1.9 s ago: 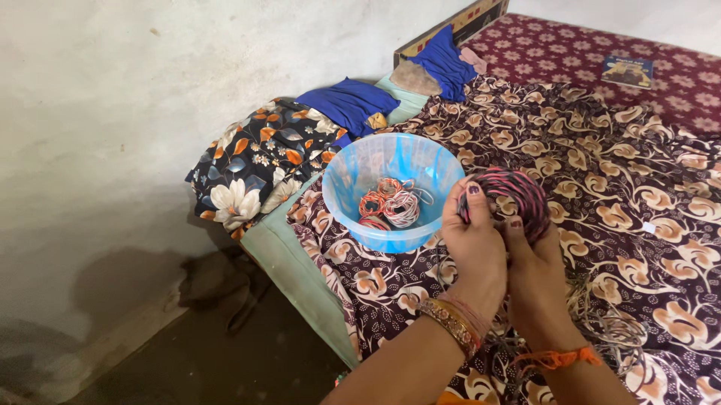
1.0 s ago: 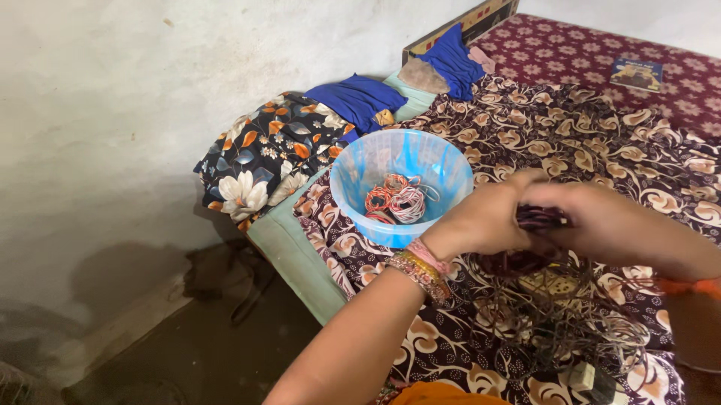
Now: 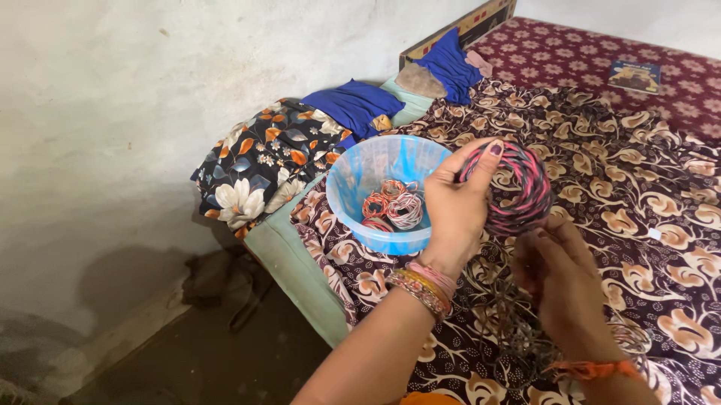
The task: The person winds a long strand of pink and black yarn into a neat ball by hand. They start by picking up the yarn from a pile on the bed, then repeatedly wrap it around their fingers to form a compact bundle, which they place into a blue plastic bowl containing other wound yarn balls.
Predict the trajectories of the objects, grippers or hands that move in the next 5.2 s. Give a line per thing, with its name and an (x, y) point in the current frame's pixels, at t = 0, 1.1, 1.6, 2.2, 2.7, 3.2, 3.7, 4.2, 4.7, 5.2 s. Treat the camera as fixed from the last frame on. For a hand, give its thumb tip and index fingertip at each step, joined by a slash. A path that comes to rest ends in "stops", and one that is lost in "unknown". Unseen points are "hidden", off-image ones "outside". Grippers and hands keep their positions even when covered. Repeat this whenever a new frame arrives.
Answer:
pink and black yarn coil: (505, 188) (517, 196) (534, 212) (522, 265) (507, 250) (487, 182) (489, 187) (503, 186) (516, 232) (503, 231)
left hand: (494, 151)/(495, 141) (480, 184)/(479, 170) (509, 244)/(458, 176) (523, 277)/(528, 204) (512, 242)/(515, 218) (479, 165)/(475, 155) (470, 174)/(464, 170) (489, 189)/(486, 186) (535, 237)/(531, 185) (522, 229)/(530, 196)
right hand: (541, 230)/(532, 228) (527, 207)/(532, 194) (552, 211)/(541, 201) (527, 261)/(531, 244) (573, 226)/(575, 240) (557, 218)/(540, 244) (536, 211)/(523, 187) (520, 203)/(512, 194) (528, 230)/(512, 219) (576, 242)/(568, 230)

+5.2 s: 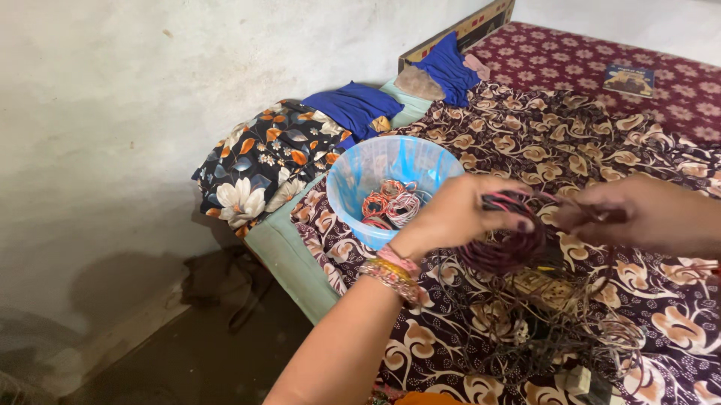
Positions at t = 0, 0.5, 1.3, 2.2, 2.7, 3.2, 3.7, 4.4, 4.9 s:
pink and black yarn coil: (501, 233) (493, 186) (496, 190) (528, 224) (509, 229) (491, 177) (490, 162) (506, 175) (523, 169)
left hand: (520, 229)/(527, 197) (495, 158)/(491, 146) (467, 176)/(467, 169) (539, 241)/(525, 172) (524, 215)/(534, 188) (482, 149)/(483, 134) (468, 141)/(465, 127) (477, 165)/(474, 151) (519, 181)/(482, 156)
right hand: (573, 244)/(565, 232) (563, 212)/(546, 233) (505, 203)/(512, 186) (538, 223)/(519, 190) (604, 206)/(592, 222) (564, 219)/(546, 240) (517, 226)/(492, 237) (530, 215)/(492, 211) (527, 193)/(512, 196)

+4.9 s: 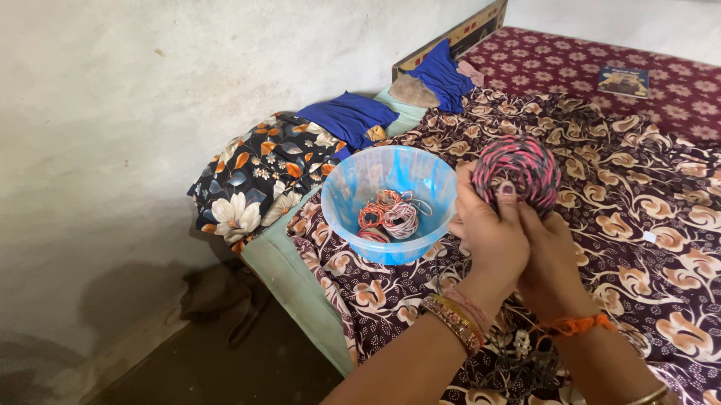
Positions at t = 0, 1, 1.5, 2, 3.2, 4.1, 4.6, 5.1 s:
pink and black yarn coil: (516, 178) (515, 234) (506, 224) (496, 199) (524, 194) (522, 213) (476, 190) (455, 184)
left hand: (511, 190)/(474, 166) (537, 227)/(541, 183) (517, 197)/(519, 180) (484, 165)/(486, 160) (496, 202)/(470, 189) (535, 212)/(543, 161) (477, 160)/(472, 151) (449, 151)/(436, 149)
right hand: (521, 202)/(506, 205) (562, 249)/(558, 243) (605, 209)/(610, 244) (546, 219)/(531, 233) (533, 184)/(538, 153) (533, 197)/(534, 202) (575, 209)/(587, 236) (562, 228)/(563, 254)

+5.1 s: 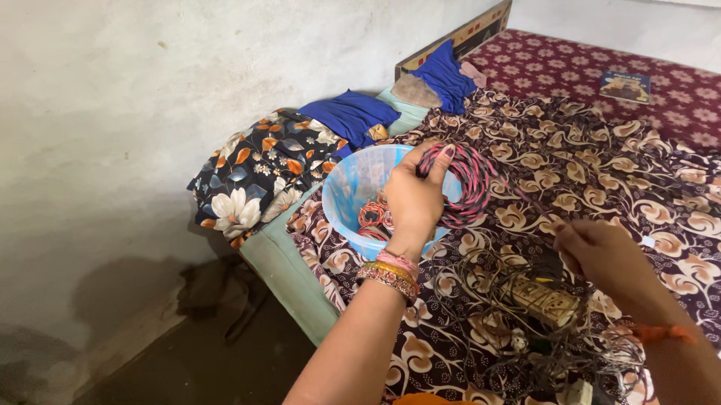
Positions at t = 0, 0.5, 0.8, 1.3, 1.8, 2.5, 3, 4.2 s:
pink and black yarn coil: (455, 185) (443, 178) (439, 173) (470, 181) (475, 167) (508, 194) (466, 210) (460, 212)
left hand: (450, 151)/(437, 150) (422, 144)/(418, 143) (411, 148)/(411, 148) (436, 172)/(436, 164) (446, 157)/(443, 144) (483, 178)/(495, 177) (469, 180)/(468, 196) (482, 187)/(468, 205)
right hand: (561, 231)/(562, 257) (523, 237)/(509, 205) (502, 226)/(487, 209) (490, 191)/(501, 190) (501, 188)/(465, 189) (525, 191)/(508, 188) (526, 220)/(522, 224) (562, 210)/(544, 225)

